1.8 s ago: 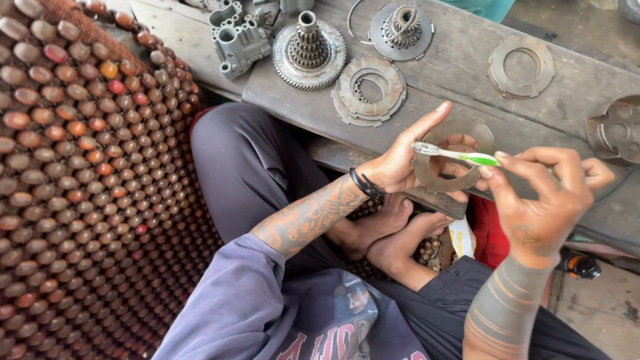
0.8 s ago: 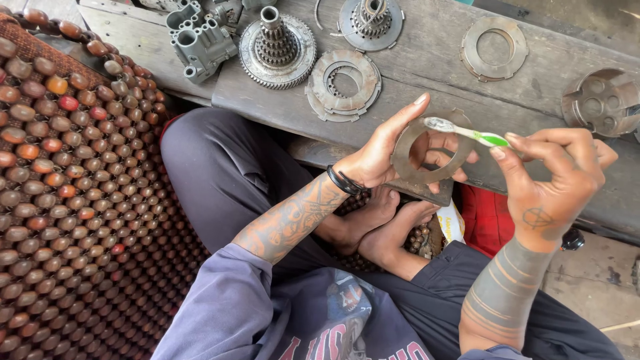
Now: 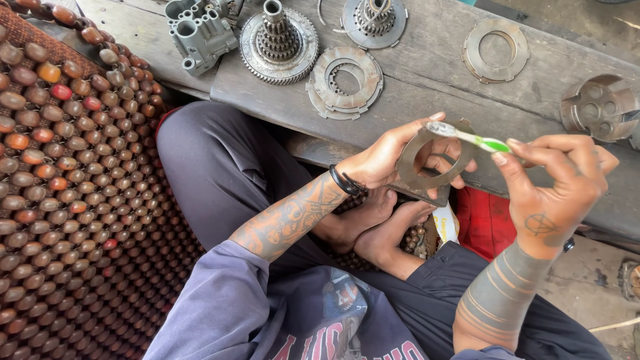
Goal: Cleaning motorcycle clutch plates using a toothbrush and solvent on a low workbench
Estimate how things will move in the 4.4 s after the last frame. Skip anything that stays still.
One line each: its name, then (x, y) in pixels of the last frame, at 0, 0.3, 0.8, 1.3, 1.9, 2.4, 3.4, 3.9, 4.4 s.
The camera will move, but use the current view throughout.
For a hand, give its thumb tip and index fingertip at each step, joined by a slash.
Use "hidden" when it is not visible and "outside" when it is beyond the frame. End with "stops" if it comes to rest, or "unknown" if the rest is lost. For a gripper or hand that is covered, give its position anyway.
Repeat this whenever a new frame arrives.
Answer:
metal ring clutch plate: (437, 156) (435, 157) (438, 158) (436, 157) (435, 155) (412, 116) (430, 136) (419, 130) (418, 117)
green and white toothbrush: (486, 144) (482, 152) (473, 155) (464, 161) (455, 174) (470, 161) (494, 154) (545, 127) (442, 149)
left hand: (434, 111)/(461, 156) (433, 115)/(471, 146) (437, 114)/(469, 151) (434, 109)/(458, 150) (428, 103)/(454, 146) (382, 81)/(444, 80) (410, 87)/(454, 119) (402, 81)/(448, 91) (391, 77)/(415, 90)
right hand: (489, 151)/(509, 148) (487, 159)/(505, 154) (482, 162)/(497, 157) (475, 172)/(487, 162) (464, 180)/(472, 169) (477, 169)/(492, 159) (497, 161)/(512, 153) (547, 135)/(561, 134) (428, 148)/(444, 130)

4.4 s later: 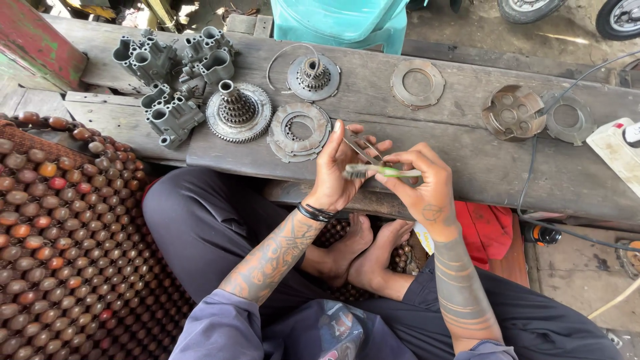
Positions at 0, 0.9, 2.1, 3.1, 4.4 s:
metal ring clutch plate: (364, 150) (396, 181) (377, 162) (336, 157) (301, 147)
green and white toothbrush: (388, 172) (453, 156) (413, 160) hidden (337, 79)
left hand: (333, 123)/(358, 127) (367, 178)/(412, 178) (348, 170)/(390, 122) (306, 152)/(347, 121) (251, 138)/(311, 118)
right hand: (377, 174)/(385, 156) (422, 163)/(425, 148) (432, 162)/(422, 147) outside (297, 112)/(334, 81)

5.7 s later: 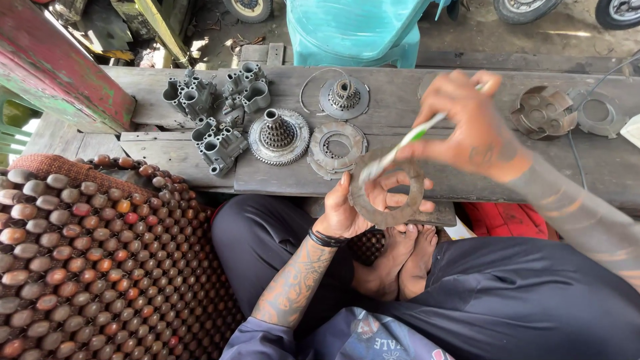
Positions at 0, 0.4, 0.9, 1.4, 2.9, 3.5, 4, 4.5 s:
green and white toothbrush: (420, 131) (423, 128) (428, 119) (415, 139) (428, 117) (426, 127) (420, 129) (413, 147)
right hand: (398, 157)/(423, 130) (398, 159)/(422, 137) (404, 152)/(430, 131) (397, 159)/(422, 138) (401, 155)/(422, 130) (402, 156)/(426, 134) (402, 154)/(426, 136) (398, 168)/(422, 145)

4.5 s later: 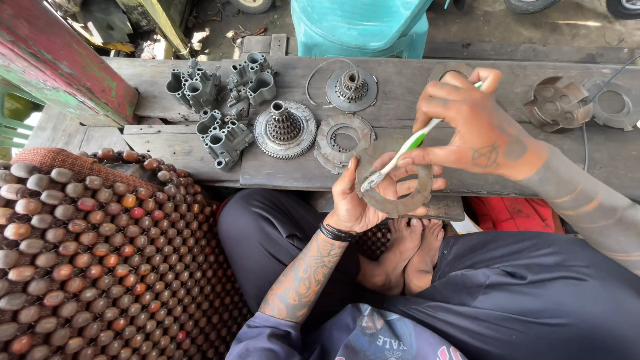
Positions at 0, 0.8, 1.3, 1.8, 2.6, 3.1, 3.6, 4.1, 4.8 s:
metal ring clutch plate: (394, 177) (392, 174) (395, 175) (398, 181) (402, 181) (395, 176) (383, 170) (371, 161) (344, 149)
green and white toothbrush: (419, 137) (430, 122) (437, 107) (431, 121) (428, 129) (421, 141) (419, 152) (423, 141) (433, 127)
left hand: (354, 156)/(417, 149) (351, 154)/(411, 149) (354, 156)/(412, 149) (356, 155)/(422, 148) (362, 158)/(423, 153) (353, 156)/(412, 150) (340, 157)/(390, 145) (326, 153)/(377, 135) (304, 154)/(343, 113)
right hand: (404, 159)/(428, 135) (409, 146)/(437, 128) (409, 137)/(441, 120) (410, 144)/(442, 125) (406, 161)/(433, 133) (406, 165)/(434, 140) (403, 177)/(429, 148) (404, 167)/(434, 142) (409, 153)/(442, 128)

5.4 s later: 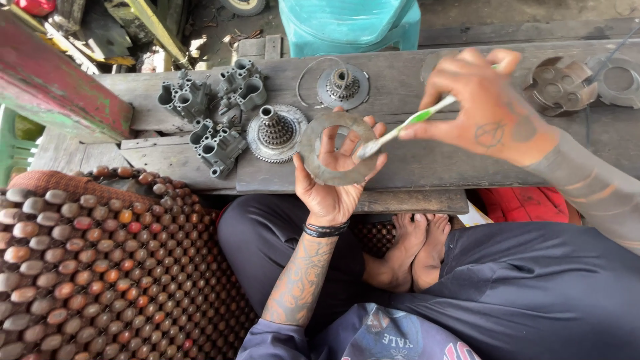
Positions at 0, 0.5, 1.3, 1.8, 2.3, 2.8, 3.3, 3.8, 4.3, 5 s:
metal ring clutch plate: (338, 148) (342, 149) (336, 146) (351, 145) (346, 145) (346, 144) (347, 143) stops
green and white toothbrush: (423, 115) (414, 139) (430, 113) (438, 104) (420, 126) (426, 115) (438, 98) (427, 117) (425, 127) (441, 97)
left hand: (296, 155)/(337, 111) (299, 154)/(342, 116) (296, 153)/(329, 121) (308, 144)/(344, 125) (308, 141)/(345, 121) (308, 141)/(346, 121) (308, 141)/(347, 123) stops
right hand: (401, 144)/(430, 122) (401, 158)/(421, 137) (414, 139)/(436, 116) (419, 132)/(448, 108) (405, 143)/(432, 117) (407, 141)/(436, 111) (412, 126)/(445, 99) (412, 135)/(438, 110) (410, 145)/(439, 116) (414, 128)/(450, 101)

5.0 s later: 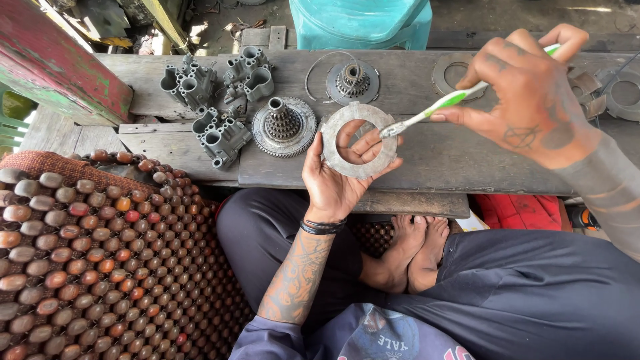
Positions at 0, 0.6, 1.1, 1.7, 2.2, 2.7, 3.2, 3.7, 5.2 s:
metal ring clutch plate: (359, 141) (360, 142) (365, 146) (367, 149) (369, 150) (369, 150) (367, 150) (365, 152) (381, 169)
green and white toothbrush: (456, 97) (464, 96) (458, 101) (465, 92) (469, 89) (469, 87) (468, 96) (461, 108) (458, 108)
left hand: (319, 134)/(361, 120) (320, 134)/(363, 122) (322, 135)/(368, 121) (325, 136)/(371, 126) (326, 136)/(376, 128) (325, 135)/(376, 128) (324, 135)/(373, 127) (322, 135)/(375, 129) (339, 144)/(386, 147)
right hand: (426, 127)/(465, 101) (432, 127)/(470, 100) (435, 124)/(471, 98) (437, 118)/(475, 96) (438, 117)/(477, 95) (440, 116)/(479, 94) (448, 118)/(484, 97) (446, 126)/(478, 104) (441, 126)/(478, 99)

